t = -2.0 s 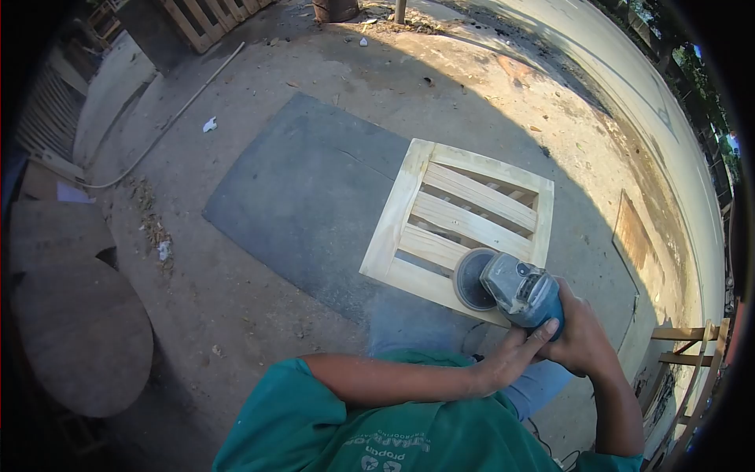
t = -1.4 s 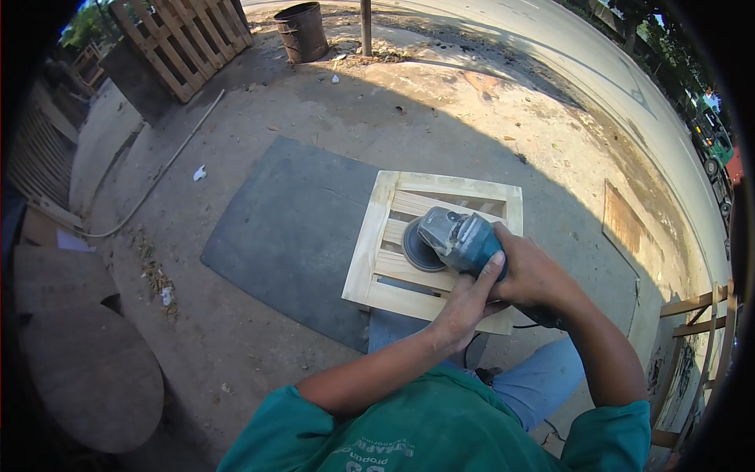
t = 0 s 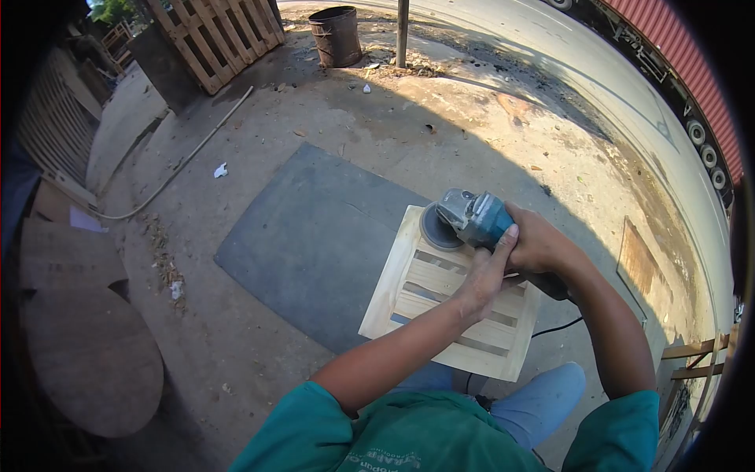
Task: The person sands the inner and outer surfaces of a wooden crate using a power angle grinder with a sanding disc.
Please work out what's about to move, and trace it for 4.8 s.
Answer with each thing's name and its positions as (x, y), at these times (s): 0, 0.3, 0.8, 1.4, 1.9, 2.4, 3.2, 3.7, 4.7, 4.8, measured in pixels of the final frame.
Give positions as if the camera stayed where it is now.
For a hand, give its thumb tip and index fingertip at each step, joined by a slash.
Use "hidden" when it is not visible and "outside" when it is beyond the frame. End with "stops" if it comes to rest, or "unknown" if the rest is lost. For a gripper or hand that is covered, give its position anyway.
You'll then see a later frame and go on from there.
teal angle grinder with sanding disc: (490, 224) (433, 274) (484, 220) (564, 252) (516, 240) (581, 278) (580, 319) (583, 276) (564, 368) (557, 378)
left hand: (508, 227)/(516, 240) (458, 273)/(468, 270) (504, 222)/(511, 235) (582, 262)/(572, 273) (535, 246)/(542, 257) (601, 287)/(586, 293) (594, 329)/(592, 320) (599, 284)/(596, 280) (586, 381)/(576, 373) (584, 386)/(574, 378)
right hand: (500, 255)/(501, 219) (464, 305)/(457, 263) (497, 251)/(500, 219) (561, 282)/(567, 251) (527, 273)/(532, 244) (578, 308)/(584, 277) (589, 352)/(591, 318) (591, 305)/(589, 277) (575, 392)/(578, 363) (574, 398)/(574, 371)

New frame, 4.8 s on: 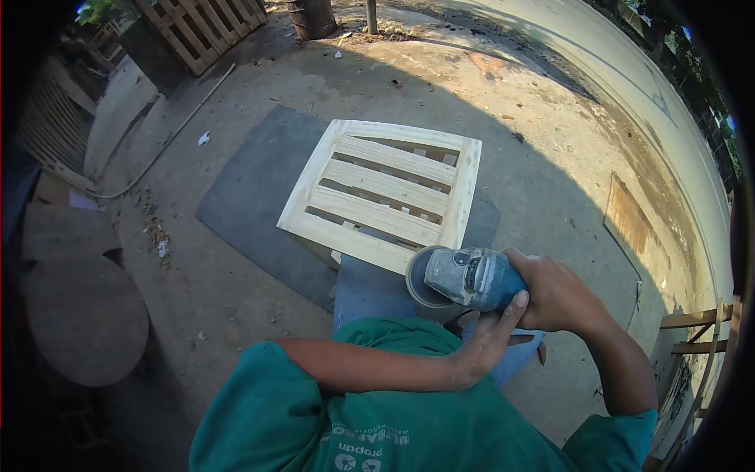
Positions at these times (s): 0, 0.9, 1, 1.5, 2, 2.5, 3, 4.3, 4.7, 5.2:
teal angle grinder with sanding disc: (491, 281) (515, 209) (520, 188) (499, 201) (494, 188) (360, 147) (508, 208) (501, 171) (464, 124) (369, 124)
left hand: (523, 285)/(524, 293) (539, 214)/(533, 225) (545, 189)/(536, 203) (524, 205)/(516, 214) (517, 188)/(514, 198) (372, 140)/(411, 156) (532, 212)/(527, 221) (522, 170)/(518, 184) (480, 120)/(492, 146) (381, 113)/(406, 133)
right hand: (516, 307)/(513, 272) (526, 239)/(524, 205) (529, 219)/(525, 184) (510, 234)/(508, 197) (503, 217)/(500, 180) (379, 171)/(381, 139) (523, 234)/(519, 204) (505, 200)/(506, 169) (470, 153)/(475, 124) (380, 145)/(380, 118)

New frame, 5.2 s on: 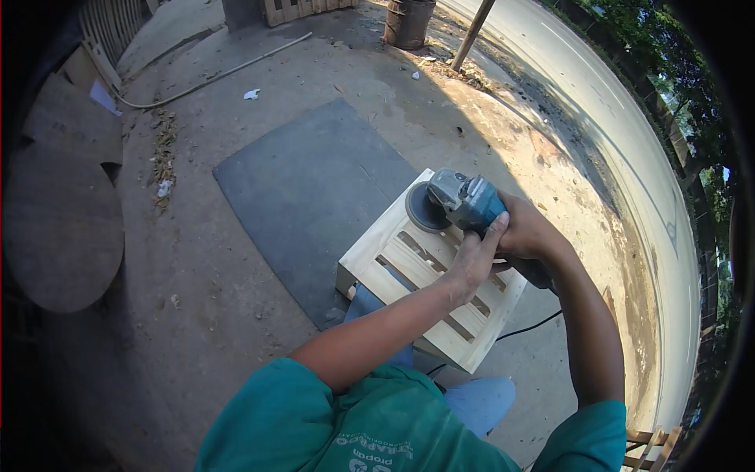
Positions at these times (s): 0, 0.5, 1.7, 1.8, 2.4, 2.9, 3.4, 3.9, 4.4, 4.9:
teal angle grinder with sanding disc: (477, 206) (510, 205) (528, 353) (512, 365) (428, 265) (479, 252) (493, 216) (468, 223) (414, 250) (493, 201)
left hand: (502, 213)/(496, 226) (531, 213)/(520, 229) (546, 375)/(538, 365) (532, 386)/(526, 380) (454, 276)/(467, 276) (503, 268)/(496, 269) (512, 224)/(514, 242) (491, 233)/(492, 242) (438, 259)/(444, 253) (512, 211)/(510, 225)
right hand: (484, 239)/(486, 204) (509, 237)/(512, 203) (521, 387)/(536, 350) (514, 399)/(528, 361) (452, 300)/(453, 260) (487, 290)/(492, 252) (493, 253)/(497, 219) (478, 260)/(479, 223) (438, 284)/(437, 245) (496, 238)/(497, 205)

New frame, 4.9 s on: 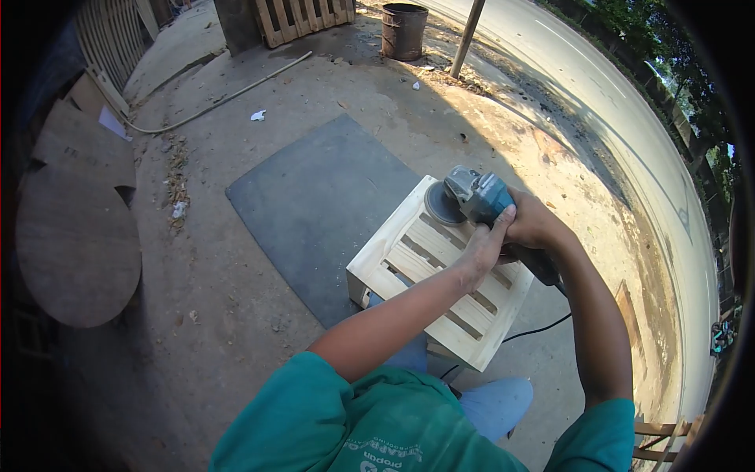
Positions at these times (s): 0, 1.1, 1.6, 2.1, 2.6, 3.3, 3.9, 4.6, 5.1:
teal angle grinder with sanding disc: (490, 201) (446, 264) (535, 341) (475, 302) (479, 309) (598, 346) (551, 322) (472, 262) (546, 298)
left hand: (508, 208)/(510, 223) (470, 276)/(483, 278) (553, 362)/(545, 354) (498, 320)/(493, 311) (499, 326)/(495, 317) (480, 349)/(489, 306) (376, 261)/(370, 250) (359, 278)/(361, 265) (361, 276)/(364, 263)
right hand: (493, 236)/(494, 204) (465, 298)/(469, 255) (536, 375)/(546, 341) (488, 340)/(496, 302) (493, 345)/(500, 312) (577, 371)/(595, 341) (537, 360)/(558, 316) (477, 303)/(484, 257) (540, 334)/(552, 294)

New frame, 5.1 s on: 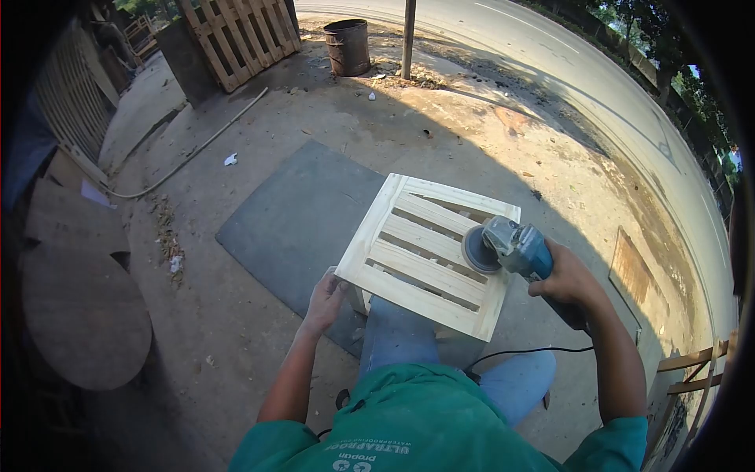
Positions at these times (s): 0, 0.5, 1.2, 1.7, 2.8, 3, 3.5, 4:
teal angle grinder with sanding disc: (528, 254) (492, 196) (577, 319) (539, 363) (535, 296) (538, 299) (538, 310) (592, 222)
slatted pale wooden crate: (429, 251) (434, 254) (444, 257) (456, 256) (458, 262) (449, 269) (444, 276) (438, 278)
left hand: (350, 279)/(351, 267) (346, 278)/(349, 268) (339, 267)/(328, 244) (417, 259)/(397, 231) (414, 258)/(399, 229) (414, 258)/(396, 229) (471, 275)/(458, 241) (474, 299)/(461, 255)
right hand: (532, 289)/(535, 249) (499, 233)/(499, 202) (569, 355)/(578, 313) (536, 387)/(544, 349) (531, 297)/(531, 291) (532, 302)/(528, 298) (538, 305)/(530, 303) (590, 243)/(586, 213)

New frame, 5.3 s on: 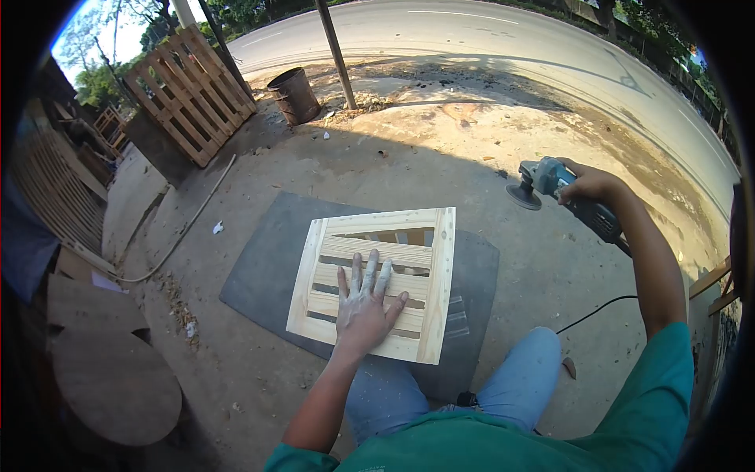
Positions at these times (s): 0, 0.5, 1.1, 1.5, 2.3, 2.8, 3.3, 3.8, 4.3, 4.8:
teal angle grinder with sanding disc: (562, 184) (526, 277) (524, 268) (523, 270) (522, 270) (541, 246) (546, 265) (340, 272) (259, 318) (249, 305)
slatted pale wooden crate: hidden (414, 265) (422, 260) (419, 253) (303, 278) (300, 272) (311, 271) (308, 271) (299, 270) (298, 271)
right hand: (562, 203)/(552, 166) (522, 273)/(536, 261) (520, 266)/(531, 257) (515, 270)/(524, 263) (515, 270)/(514, 269) (539, 242)/(530, 239) (533, 275)/(546, 249) (353, 295)/(344, 255) (277, 324)/(254, 302) (267, 312)/(247, 294)

